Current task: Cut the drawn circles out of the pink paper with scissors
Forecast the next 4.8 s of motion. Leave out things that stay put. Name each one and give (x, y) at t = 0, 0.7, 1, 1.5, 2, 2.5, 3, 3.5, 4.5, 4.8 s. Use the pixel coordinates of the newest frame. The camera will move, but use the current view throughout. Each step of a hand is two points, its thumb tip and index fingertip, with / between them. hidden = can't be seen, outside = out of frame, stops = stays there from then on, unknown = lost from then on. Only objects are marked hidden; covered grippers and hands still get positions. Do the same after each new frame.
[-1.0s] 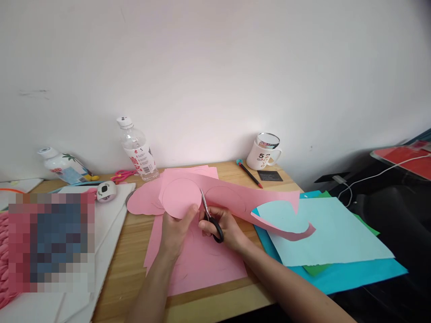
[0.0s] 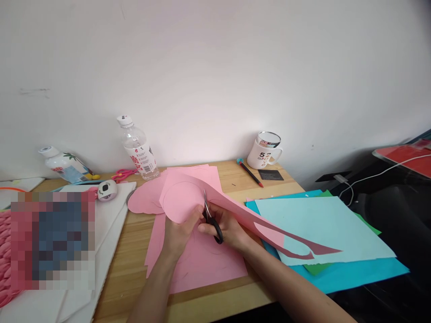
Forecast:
black-handled scissors: (211, 222) (211, 220) (210, 220) (211, 216) hidden (212, 228) (214, 230) stops
pink paper circle: (184, 201) (183, 201) (183, 201) (182, 200) hidden (180, 204) (182, 209) (183, 211) stops
pink paper sheet with round cutouts: (247, 219) (247, 219) (247, 219) (245, 215) (264, 198) (242, 242) (237, 248) (231, 256) (227, 258) (226, 260)

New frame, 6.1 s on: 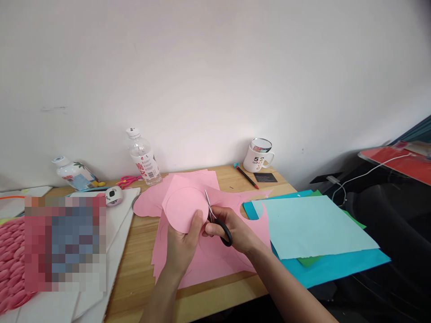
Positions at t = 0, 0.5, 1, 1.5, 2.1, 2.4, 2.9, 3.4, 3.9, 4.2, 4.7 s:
black-handled scissors: (215, 221) (214, 218) (209, 214) (208, 209) stops
pink paper circle: (187, 209) (185, 205) (183, 197) (187, 194) stops
pink paper sheet with round cutouts: (224, 252) (222, 250) (218, 245) (215, 241) stops
left hand: (201, 214)/(203, 217) (199, 211)/(202, 217) (196, 198)/(196, 209) (198, 198)/(200, 206) (199, 198)/(197, 201) stops
right hand: (206, 230)/(211, 230) (205, 225)/(209, 227) (199, 217)/(205, 222) (199, 215)/(203, 213) (201, 214)/(207, 214) (202, 218)/(206, 214) (201, 214)/(208, 214) (201, 213)/(205, 215) (199, 214)/(204, 217) (200, 216)/(205, 213) (200, 217)/(205, 214)

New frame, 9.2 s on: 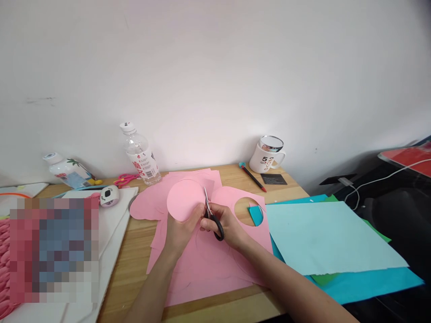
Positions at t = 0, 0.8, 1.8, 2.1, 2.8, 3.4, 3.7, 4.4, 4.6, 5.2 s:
left hand: (202, 205)/(204, 207) (198, 203)/(197, 202) (203, 206)/(204, 209) (202, 206)/(204, 212) (200, 203)/(201, 211) (203, 206)/(202, 209) (203, 206)/(204, 212) (202, 206)/(202, 217) (203, 205)/(202, 217) (196, 201)/(194, 204)

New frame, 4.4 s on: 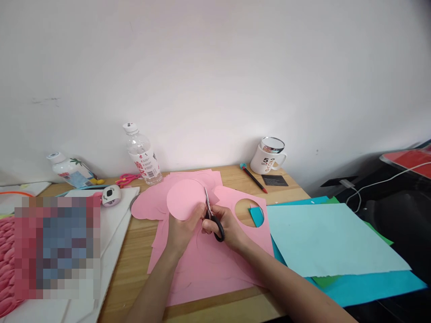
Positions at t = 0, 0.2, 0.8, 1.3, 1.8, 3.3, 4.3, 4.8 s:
left hand: (203, 206)/(203, 217) (204, 205)/(203, 217) (198, 201)/(196, 204) (204, 205)/(205, 208) (204, 205)/(205, 213) (204, 205)/(206, 207) (203, 204)/(203, 216) (204, 205)/(204, 214)

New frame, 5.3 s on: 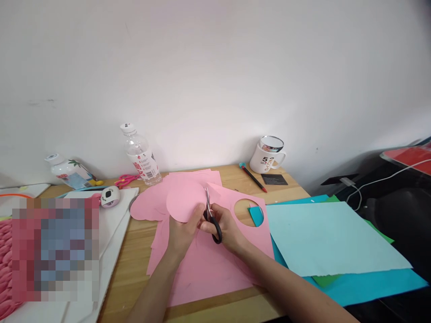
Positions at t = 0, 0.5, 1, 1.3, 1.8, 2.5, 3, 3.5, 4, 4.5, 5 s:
black-handled scissors: (211, 220) (211, 220) (209, 221) (211, 221) (210, 221) (210, 221) (210, 219) (212, 215) (236, 197) (246, 196) (254, 184)
pink paper sheet with round cutouts: (218, 256) (218, 256) (218, 256) (218, 256) (218, 256) (218, 256) (218, 256) (218, 256) (218, 256) (220, 255) (230, 244)
left hand: (202, 205)/(204, 212) (204, 205)/(204, 216) (198, 202)/(199, 212) (199, 205)/(198, 204) (199, 205)/(201, 210) (200, 205)/(201, 214) (200, 204)/(200, 215) (197, 203)/(194, 215) (181, 195)/(180, 196) (190, 201)/(189, 204) (176, 198)/(175, 194)
right hand: (197, 229)/(206, 220) (197, 227)/(204, 220) (195, 228)/(200, 219) (198, 233)/(202, 219) (200, 235)/(204, 219) (198, 231)/(204, 220) (196, 227)/(203, 221) (202, 219)/(204, 216) (226, 192)/(228, 195) (235, 191)/(237, 198) (238, 184)/(241, 191)

